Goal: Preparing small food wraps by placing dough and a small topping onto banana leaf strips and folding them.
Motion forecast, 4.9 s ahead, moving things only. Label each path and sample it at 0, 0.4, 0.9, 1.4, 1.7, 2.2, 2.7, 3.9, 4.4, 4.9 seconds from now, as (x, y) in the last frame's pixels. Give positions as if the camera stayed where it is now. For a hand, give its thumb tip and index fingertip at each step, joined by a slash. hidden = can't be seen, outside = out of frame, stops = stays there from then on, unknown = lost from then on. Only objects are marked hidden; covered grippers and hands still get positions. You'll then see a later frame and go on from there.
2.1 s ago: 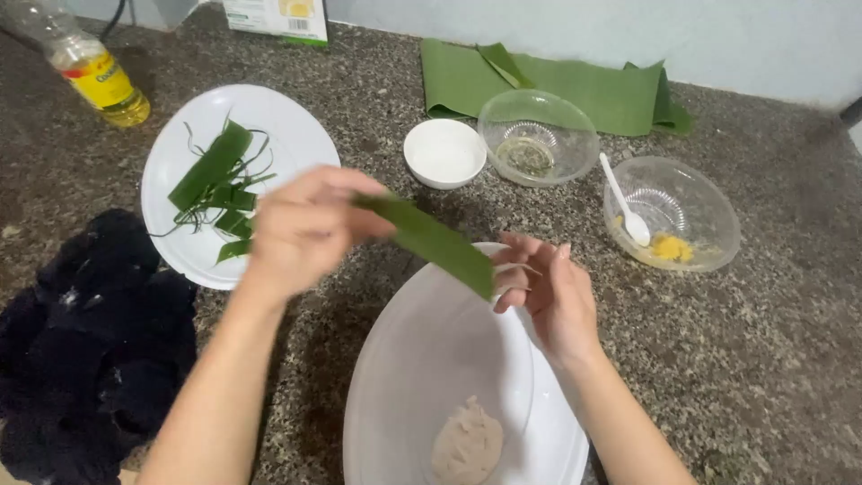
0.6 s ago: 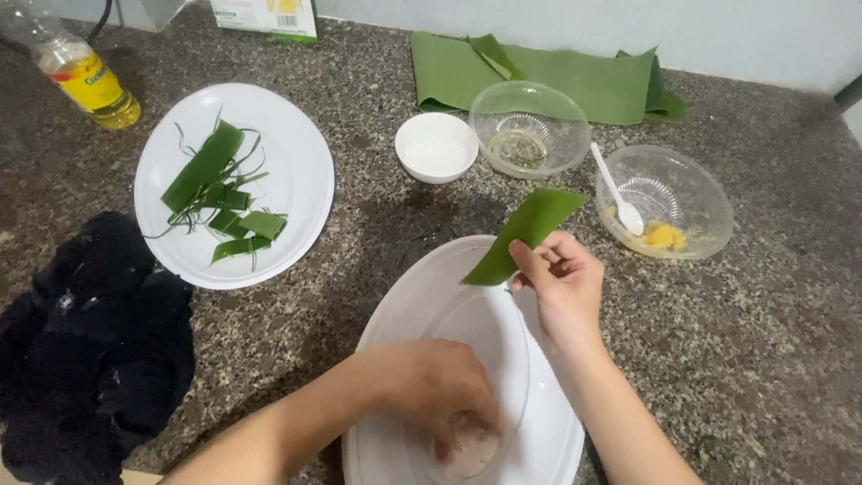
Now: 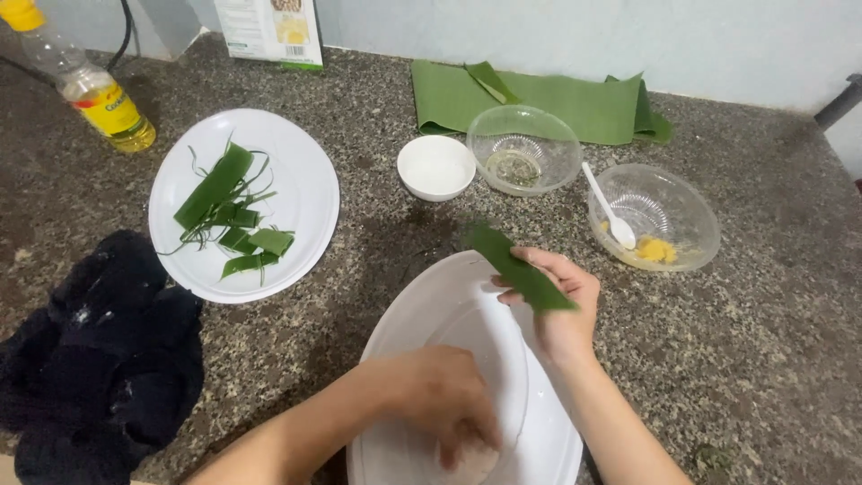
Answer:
banana leaf strip: (523, 271) (500, 256) (504, 255) (508, 249) (519, 243) (533, 238) (523, 240) (522, 253) (522, 254) (511, 250)
small piece of pale dough: hidden hidden hidden hidden hidden (463, 420) (484, 298) (484, 269) (489, 270) (482, 281)
left hand: (446, 464)/(493, 445) (436, 442)/(493, 441) (440, 443)/(480, 438) (448, 426)/(475, 440) (448, 439)/(479, 433) (448, 420)/(471, 426) (484, 310)/(491, 289) (479, 276)/(482, 272) (488, 281)/(485, 263) (485, 305)/(485, 269)
right hand: (519, 267)/(517, 254) (513, 265)/(517, 248) (515, 263)/(520, 251) (519, 258)/(524, 230) (530, 253)/(527, 248) (537, 246)/(538, 248) (527, 256)/(525, 240) (486, 273)/(496, 256) (497, 273)/(511, 256) (475, 280)/(493, 246)

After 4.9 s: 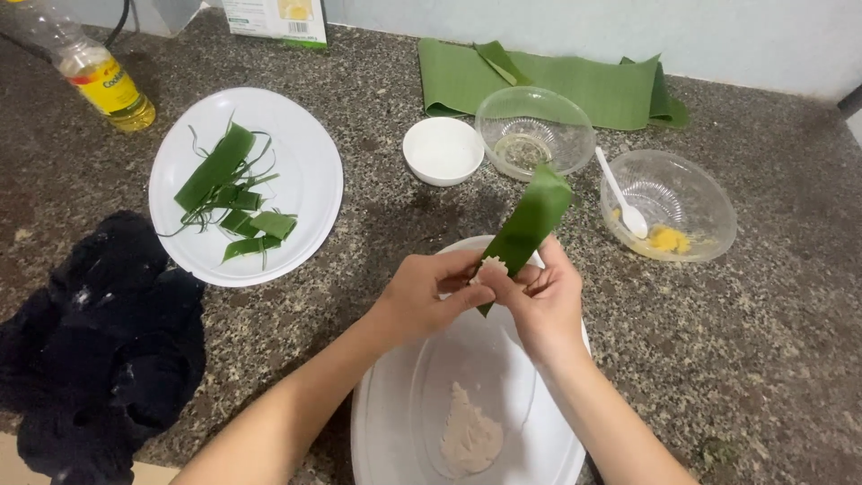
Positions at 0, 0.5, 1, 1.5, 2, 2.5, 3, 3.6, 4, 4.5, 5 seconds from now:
left hand: (491, 293)/(492, 256) (487, 274)/(495, 245) (471, 268)/(486, 269) (452, 245)/(470, 219) (500, 327)/(495, 228) (506, 356)/(501, 234) (486, 281)/(488, 267) (487, 287)/(487, 273) (481, 278)/(474, 272) (475, 287)/(488, 266) (472, 287)/(488, 248)
right hand: (482, 268)/(501, 232) (488, 279)/(496, 234) (480, 282)/(487, 239) (482, 272)/(489, 234) (478, 274)/(485, 234) (482, 278)/(492, 234) (486, 277)/(496, 231) (482, 286)/(485, 212) (485, 297)/(484, 231) (476, 290)/(476, 224) (478, 293)/(481, 226)

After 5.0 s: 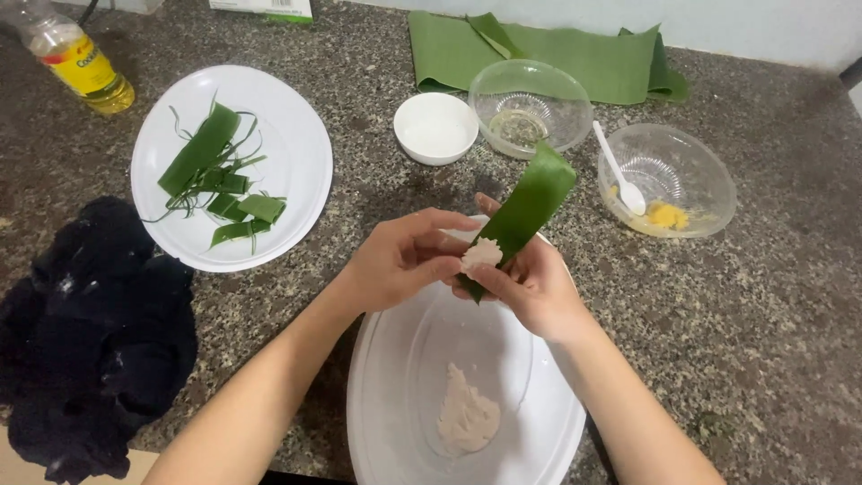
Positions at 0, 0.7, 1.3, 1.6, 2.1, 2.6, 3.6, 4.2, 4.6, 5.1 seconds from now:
banana leaf strip: (517, 221) (495, 219) (484, 224) (477, 225) (477, 222) (476, 222) (512, 211) stops
small piece of pale dough: (481, 256) (472, 254) (469, 264) (463, 267) (464, 271) (464, 270) (477, 250) (477, 251) (483, 247) (484, 248)
left hand: (465, 269)/(481, 228) (467, 278)/(474, 229) (463, 264)/(462, 225) (457, 260)/(452, 238) (461, 256)/(473, 245) (460, 252)/(468, 238) (461, 248)/(468, 222) (471, 263)/(469, 224) (472, 250)/(472, 232) (471, 250)/(477, 239)
right hand: (472, 274)/(474, 205) (456, 259)/(446, 226) (447, 274)/(448, 240) (471, 273)/(471, 224) (478, 257)/(485, 213) (474, 258)/(483, 209) (487, 244)/(506, 203) stops

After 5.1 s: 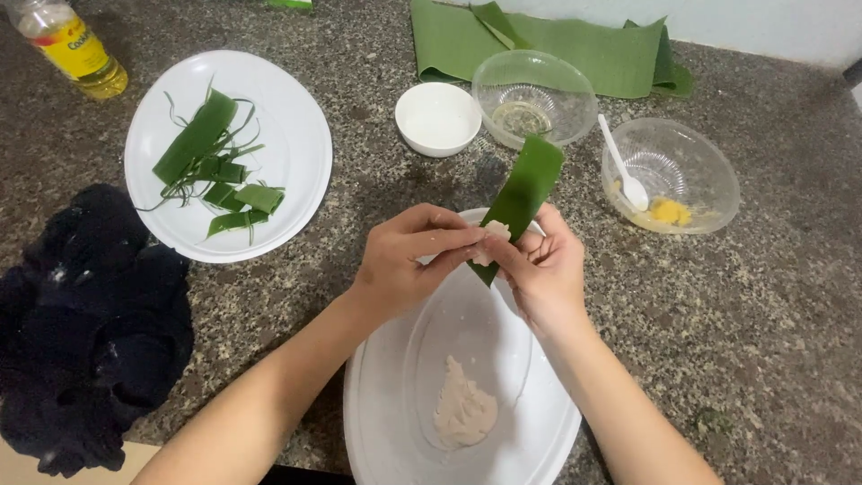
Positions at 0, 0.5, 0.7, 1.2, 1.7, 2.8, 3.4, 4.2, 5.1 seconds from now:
banana leaf strip: (517, 205) (528, 201) (528, 201) (516, 203) (499, 192) (486, 190) (484, 196) (477, 201) (485, 228)
small piece of pale dough: (489, 241) (496, 237) (497, 236) (489, 241) (481, 237) (480, 238) (480, 236) (478, 236) (469, 261)
left hand: (477, 243)/(483, 232) (481, 254)/(484, 233) (482, 251)/(484, 231) (475, 247)/(472, 217) (465, 243)/(462, 218) (465, 255)/(468, 232) (465, 254)/(472, 233) (469, 265)/(468, 242) (461, 264)/(462, 258)
right hand: (487, 239)/(508, 199) (497, 235)/(520, 200) (497, 235)/(520, 201) (491, 241)/(517, 202) (472, 262)/(507, 192) (481, 263)/(516, 184) (482, 261)/(514, 190) (483, 262)/(512, 190) (480, 263)/(522, 171)

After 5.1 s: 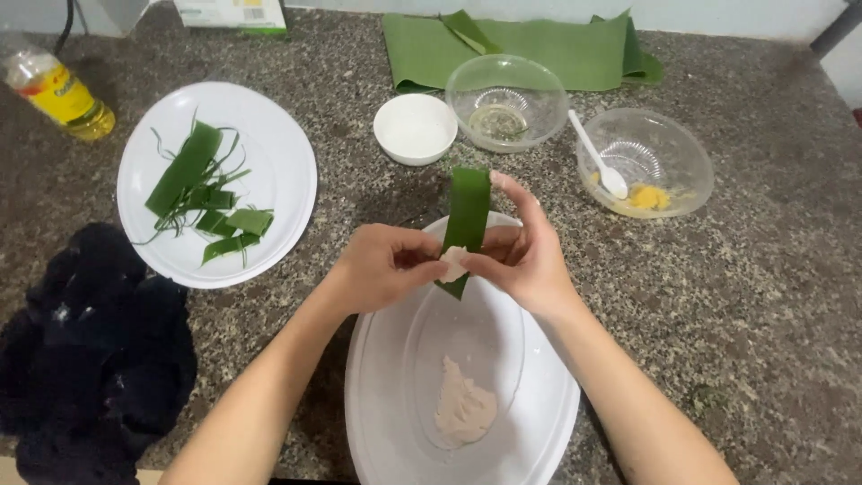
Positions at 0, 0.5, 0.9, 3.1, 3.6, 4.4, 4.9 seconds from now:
banana leaf strip: (465, 229) (454, 236) (445, 241) (454, 206) (477, 227) (488, 227) (473, 234)
small piece of pale dough: (453, 263) (435, 272) (424, 274) (438, 250) (449, 269) (484, 264) (469, 269)
left hand: (445, 266)/(446, 260) (428, 276)/(432, 259) (427, 261)/(426, 255) (430, 241)/(431, 236) (442, 254)/(447, 250) (445, 372)/(461, 365) (459, 309)/(463, 305)
right hand: (462, 263)/(494, 172) (448, 274)/(479, 186) (435, 272)/(466, 190) (684, 189)/(626, 149) (475, 231)/(474, 250) (493, 214)/(471, 226) (480, 224)/(470, 226)

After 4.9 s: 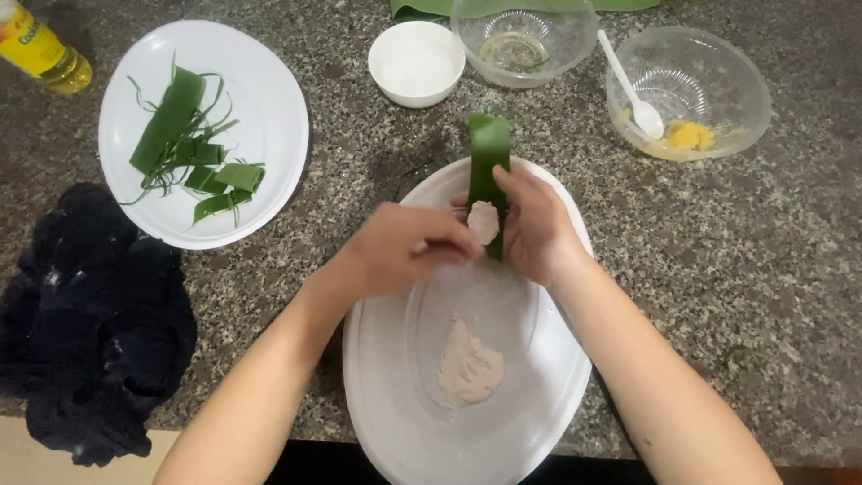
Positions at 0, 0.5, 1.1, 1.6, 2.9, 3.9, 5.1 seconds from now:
banana leaf strip: (486, 182) (464, 196) (476, 199) stops
small piece of pale dough: (482, 222) (464, 239) (473, 235) (467, 240) (471, 235) (472, 240) (485, 241)
left hand: (470, 267)/(474, 262) (454, 213)/(453, 196) (451, 208)/(445, 195) (459, 220)/(455, 195) (462, 222)/(463, 207) (472, 239)/(465, 219) (457, 220)/(451, 210)
right hand: (494, 170)/(483, 173) (466, 206)/(453, 172) (475, 191)/(467, 170) (468, 201)/(463, 174) (480, 188)/(477, 171) (491, 175)/(473, 170) (469, 217)/(460, 181)

